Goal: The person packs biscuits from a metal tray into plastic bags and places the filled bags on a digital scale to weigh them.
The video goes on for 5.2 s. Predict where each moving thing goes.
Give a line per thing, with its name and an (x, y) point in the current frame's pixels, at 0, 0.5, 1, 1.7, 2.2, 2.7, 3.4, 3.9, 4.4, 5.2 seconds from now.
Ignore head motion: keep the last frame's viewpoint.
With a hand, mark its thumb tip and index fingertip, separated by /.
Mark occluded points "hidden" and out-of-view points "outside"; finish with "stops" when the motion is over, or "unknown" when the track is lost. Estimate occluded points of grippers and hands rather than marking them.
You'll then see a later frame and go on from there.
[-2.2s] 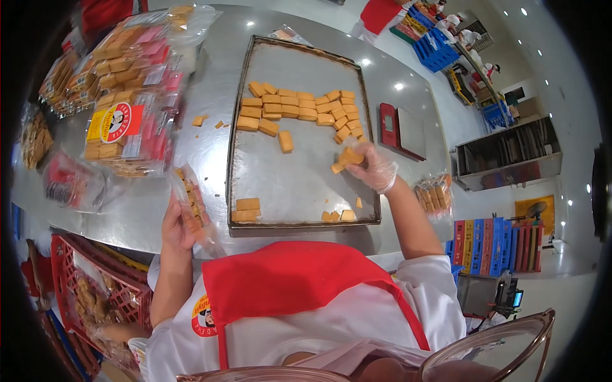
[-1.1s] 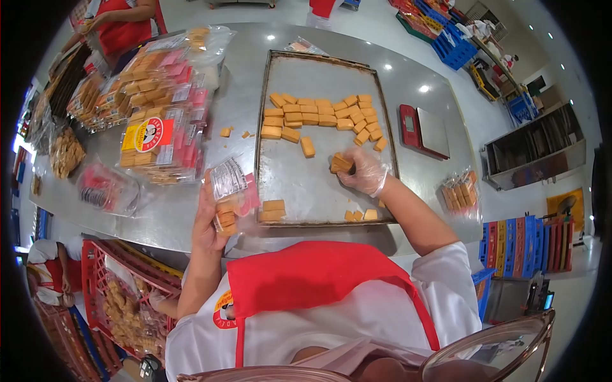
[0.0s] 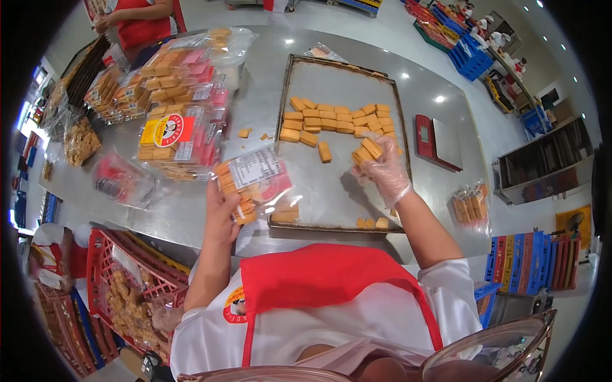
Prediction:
clear labelled biscuit bag: (253, 184) (269, 186) (271, 186) (293, 197) (284, 190) (291, 189) (285, 175) (268, 180) (216, 191) (230, 201)
handful of golden biscuits: (367, 152) (331, 183) (321, 194) (338, 209) (327, 198) (298, 205) hidden hidden hidden hidden
left hand: (240, 196)/(225, 165) (250, 195)/(231, 151) (265, 198)/(235, 156) (272, 197)/(267, 162) (267, 198)/(232, 159) (257, 181)/(264, 163) (251, 169)/(265, 149) (249, 188)/(257, 173) (204, 202)/(212, 178) (216, 207)/(228, 185)
right hand: (362, 166)/(374, 143) (338, 197)/(333, 164) (327, 213)/(323, 176) (339, 226)/(343, 197) (331, 208)/(327, 178) (326, 216)/(304, 211) (292, 215)/(286, 182) (277, 215)/(267, 189) (329, 136)/(327, 132) (328, 158)/(330, 152)

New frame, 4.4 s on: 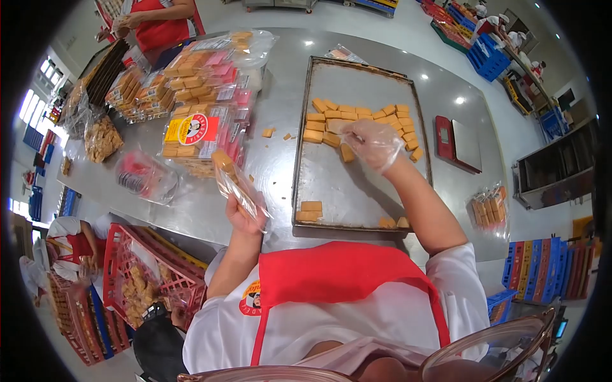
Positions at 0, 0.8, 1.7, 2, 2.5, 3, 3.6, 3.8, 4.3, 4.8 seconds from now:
clear labelled biscuit bag: (239, 188) (253, 197) (259, 196) (258, 194) (255, 187) (257, 185) (267, 174) (263, 165) (266, 159) (284, 148)
handful of golden biscuits: hidden (347, 152) (333, 138) (326, 166) (318, 143) (363, 136) (378, 171) (382, 166) (395, 155) (336, 176)
left hand: (227, 198)/(236, 176) (239, 203)/(251, 182) (244, 203)/(259, 180) (244, 202)/(258, 179) (243, 197)/(256, 175) (242, 194)/(252, 174) (251, 189)/(255, 172) (246, 178)/(251, 158) (250, 175)/(256, 155) (264, 157)/(277, 138)
right hand: (350, 136)/(348, 132) (350, 158)/(352, 152) (337, 142)/(340, 138) (330, 173)/(331, 163) (314, 154)/(318, 136) (363, 148)/(367, 128) (376, 188)/(384, 163) (378, 180)/(388, 156) (389, 170)/(404, 148) (343, 203)/(342, 156)

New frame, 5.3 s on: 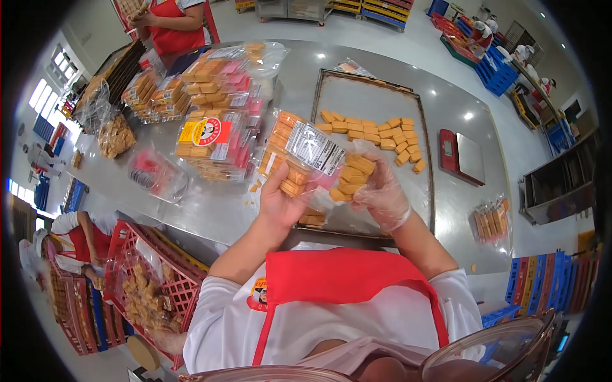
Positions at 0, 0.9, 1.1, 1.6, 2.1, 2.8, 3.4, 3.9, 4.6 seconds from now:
clear labelled biscuit bag: (301, 156) (309, 161) (312, 164) (312, 160) (301, 157) (283, 155) (287, 155) (308, 162) (320, 165)
handful of golden biscuits: (352, 177) (352, 172) (358, 169) (357, 165) (361, 161) (409, 164) (341, 188) (349, 180) hidden
left hand: (282, 164)/(294, 146) (292, 178)/(297, 152) (298, 181)/(302, 157) (297, 177)/(303, 154) (288, 171)/(295, 153) (269, 169)/(277, 151) (268, 167)/(280, 149) (293, 177)/(302, 154) (304, 175)/(315, 157)
right hand: (355, 199)/(359, 156) (349, 189)/(362, 150) (349, 187)/(367, 151) (338, 184)/(368, 153) (353, 182)/(372, 150) (403, 177)/(416, 158) (348, 206)/(345, 172) (351, 195)/(354, 161) (352, 167)/(357, 145)

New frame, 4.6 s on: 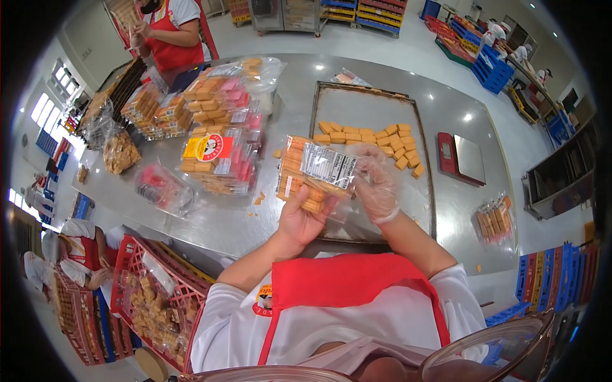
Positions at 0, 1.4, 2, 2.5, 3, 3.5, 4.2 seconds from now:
clear labelled biscuit bag: (318, 175) (334, 227) (334, 229) (331, 236) (330, 247) (324, 254) (323, 246)
left hand: (304, 186)/(314, 168) (313, 213)/(313, 192) (316, 220)/(312, 196) (320, 251)/(321, 232) (320, 256)/(322, 240) (305, 251)/(305, 239) (311, 256)/(310, 238)
right hand: (349, 176)/(352, 154) (360, 232)/(354, 219) (355, 234)/(343, 222) (360, 246)/(337, 239) (349, 253)/(332, 245) (377, 201)/(378, 198) (360, 248)/(342, 238)

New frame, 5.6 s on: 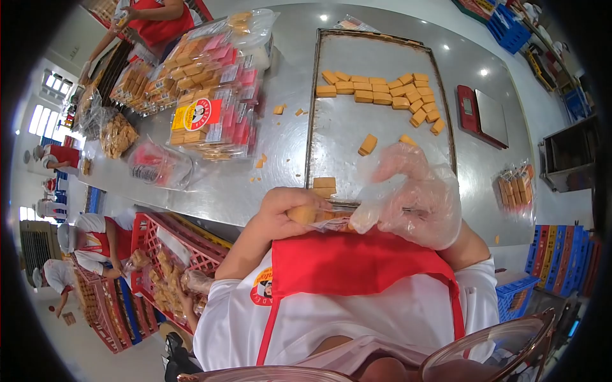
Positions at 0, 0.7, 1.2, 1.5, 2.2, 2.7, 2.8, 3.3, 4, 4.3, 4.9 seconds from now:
clear labelled biscuit bag: (330, 219) (334, 221) (329, 205) (329, 208) (334, 200) (466, 100) (490, 109) (502, 131) stops
left hand: (317, 228)/(319, 206) (324, 235)/(329, 211) (326, 218)/(327, 193) (324, 215)/(326, 194) (327, 216)/(328, 159) (262, 162)/(264, 142) (267, 158)/(268, 146) (285, 162)/(284, 157) (286, 160)/(286, 160) (284, 162)/(286, 161) (273, 165)/(275, 163)
right hand: (384, 224)/(388, 219) (361, 232)/(366, 232) (353, 210)/(343, 203) (358, 218)/(342, 207) (356, 198)/(344, 180) (501, 121)/(488, 107) (510, 132)/(503, 120) (504, 155)/(494, 156) (507, 154)/(498, 156) (504, 149)/(493, 151) (492, 145)/(499, 137)

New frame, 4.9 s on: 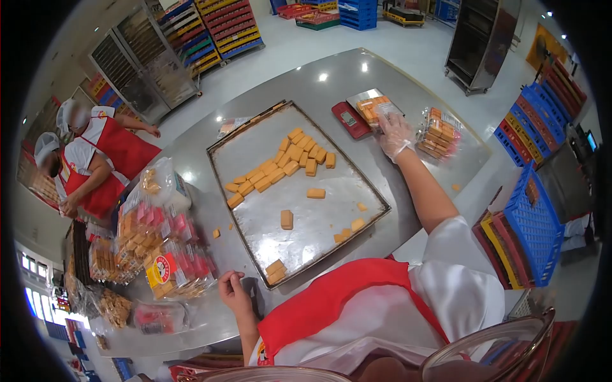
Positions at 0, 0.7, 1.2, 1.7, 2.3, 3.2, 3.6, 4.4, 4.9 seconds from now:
clear labelled biscuit bag: (380, 112) (262, 210) (247, 230) (262, 238) (268, 245) (265, 253) (271, 251) (284, 295) (292, 299)
left hand: (233, 276)/(234, 274) (245, 252)/(227, 223) (249, 246)/(204, 236) (256, 253)/(215, 241) (253, 253)/(227, 244) (252, 252)/(229, 241) (269, 257)/(255, 245) (270, 309)/(263, 296) (278, 314)/(270, 300)
right hand: (382, 131)/(383, 119) (276, 173)/(277, 172) (279, 222)/(275, 208) (291, 221)/(288, 204) (294, 239)/(282, 224) (284, 252)/(270, 242) (287, 242)/(273, 235) (315, 198)/(309, 187) (314, 204)/(312, 193)

